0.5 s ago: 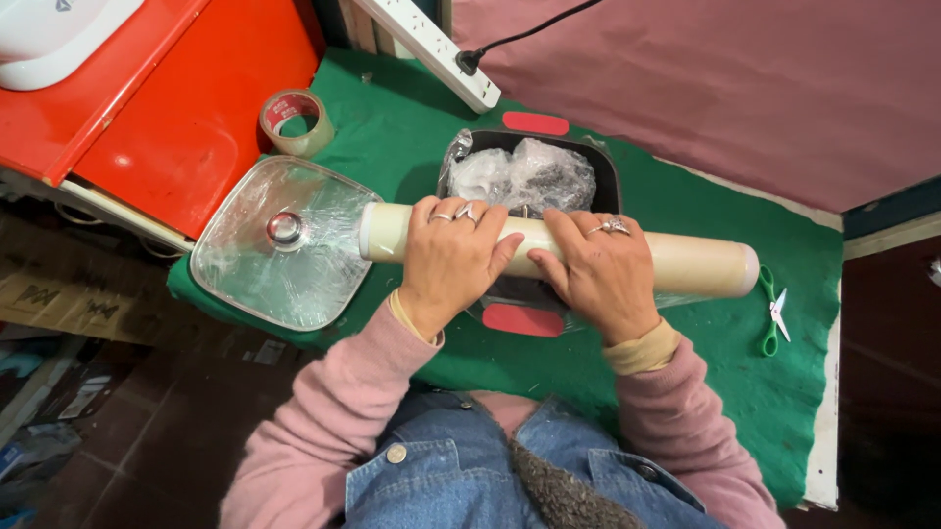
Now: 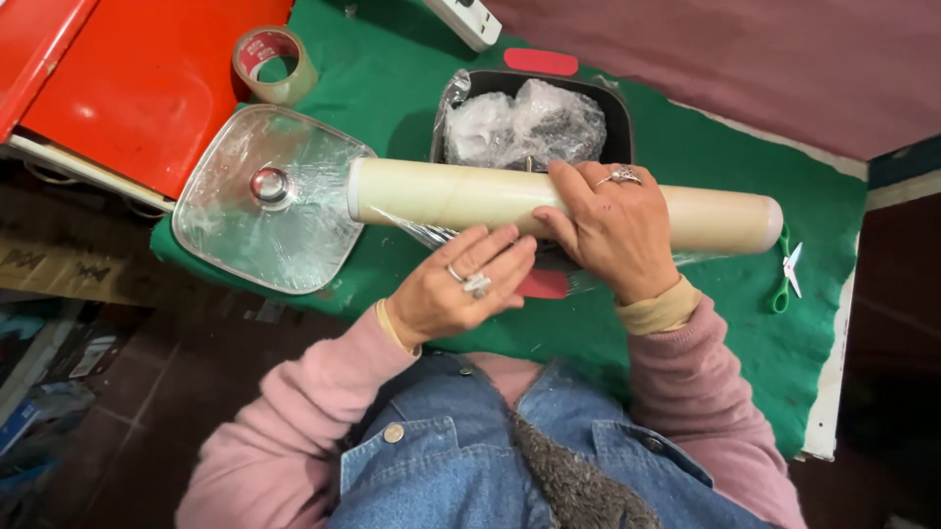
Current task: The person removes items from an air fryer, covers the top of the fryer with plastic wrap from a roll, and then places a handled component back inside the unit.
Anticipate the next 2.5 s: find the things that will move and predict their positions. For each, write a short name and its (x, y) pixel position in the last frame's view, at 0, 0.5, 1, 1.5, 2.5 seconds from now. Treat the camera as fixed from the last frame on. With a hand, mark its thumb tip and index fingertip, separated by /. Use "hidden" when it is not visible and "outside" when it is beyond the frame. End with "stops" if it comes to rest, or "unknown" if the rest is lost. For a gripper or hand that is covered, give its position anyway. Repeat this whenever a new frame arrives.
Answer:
left hand: (516, 290)/(525, 250) (543, 324)/(571, 297) (492, 320)/(518, 290) stops
right hand: (534, 213)/(553, 168) (533, 214)/(551, 169) (521, 225)/(552, 174) (520, 236)/(540, 172) (519, 216)/(544, 160)

